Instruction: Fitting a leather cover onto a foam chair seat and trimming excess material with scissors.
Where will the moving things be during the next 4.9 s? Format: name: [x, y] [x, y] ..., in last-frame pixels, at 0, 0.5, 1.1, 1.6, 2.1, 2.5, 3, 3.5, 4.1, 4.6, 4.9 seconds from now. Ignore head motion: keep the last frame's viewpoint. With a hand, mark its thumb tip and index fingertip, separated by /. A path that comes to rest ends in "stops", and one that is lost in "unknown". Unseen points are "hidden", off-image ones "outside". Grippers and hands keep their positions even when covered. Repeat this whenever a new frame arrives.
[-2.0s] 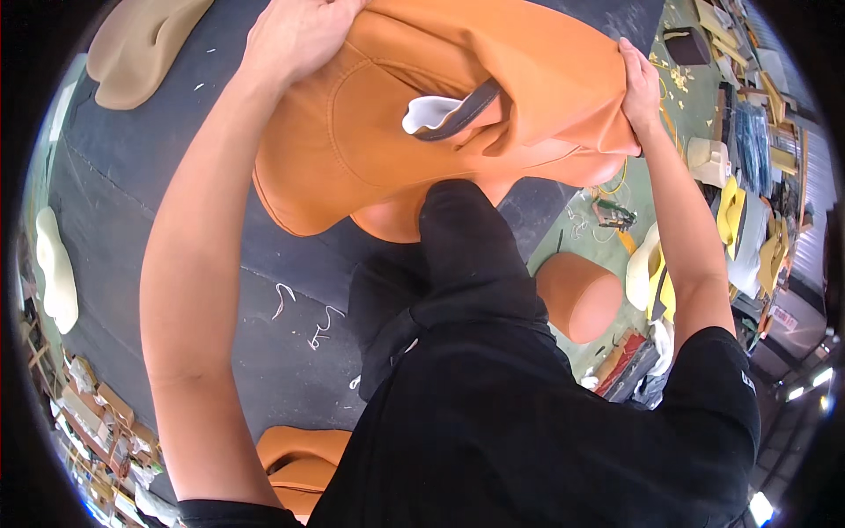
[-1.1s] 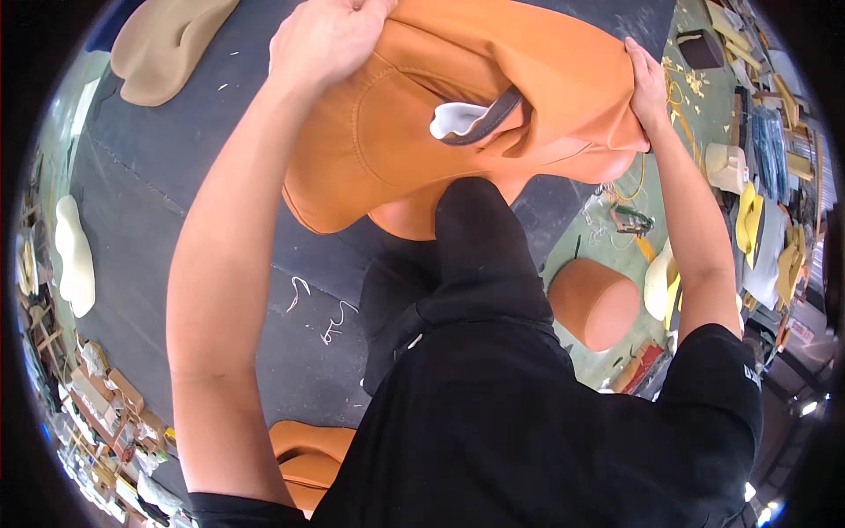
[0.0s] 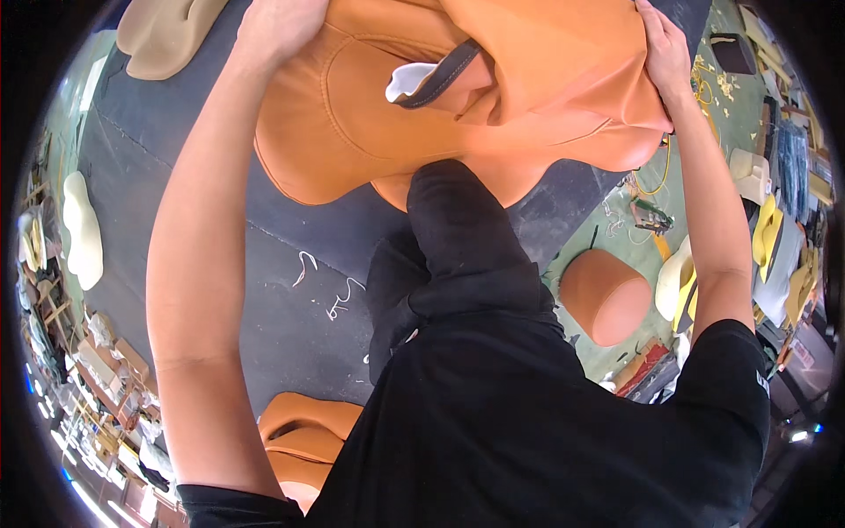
orange leather-covered foam chair seat: [449, 99] [465, 92] [429, 111] [456, 102] [531, 89] [495, 172] [477, 186] [479, 178] [531, 240] [552, 252] [538, 237]
left hand: outside [197, 125]/[214, 111] [371, 293]/[377, 302] [389, 258]/[398, 274] [394, 258]/[403, 276] [384, 274]/[393, 287] [378, 272]/[386, 284] [476, 286]/[463, 269] [505, 343]/[492, 324] [531, 314]/[503, 326] [533, 281]/[505, 285]
right hand: [643, 2]/[635, 14] [655, 2]/[645, 5] outside [715, 36]/[710, 27] [700, 57]/[692, 59] [635, 196]/[621, 196] [572, 225]/[556, 233] [558, 220]/[541, 223] [560, 302]/[556, 303] [605, 223]/[611, 201] [597, 220]/[598, 201]

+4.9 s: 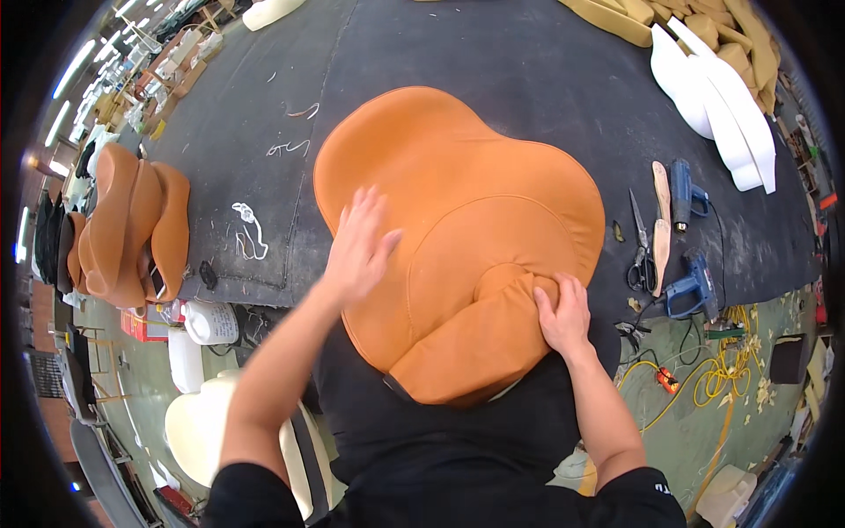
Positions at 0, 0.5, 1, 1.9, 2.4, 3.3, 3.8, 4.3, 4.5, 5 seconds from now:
left hand: [400, 243]/[373, 197] [439, 206]/[418, 164] [452, 217]/[423, 177] [471, 185]/[446, 149] [515, 198]/[482, 163] [447, 159]/[452, 117] [439, 182]/[442, 151] [434, 155]/[440, 118] [438, 188]/[443, 152] [454, 269]/[448, 238]

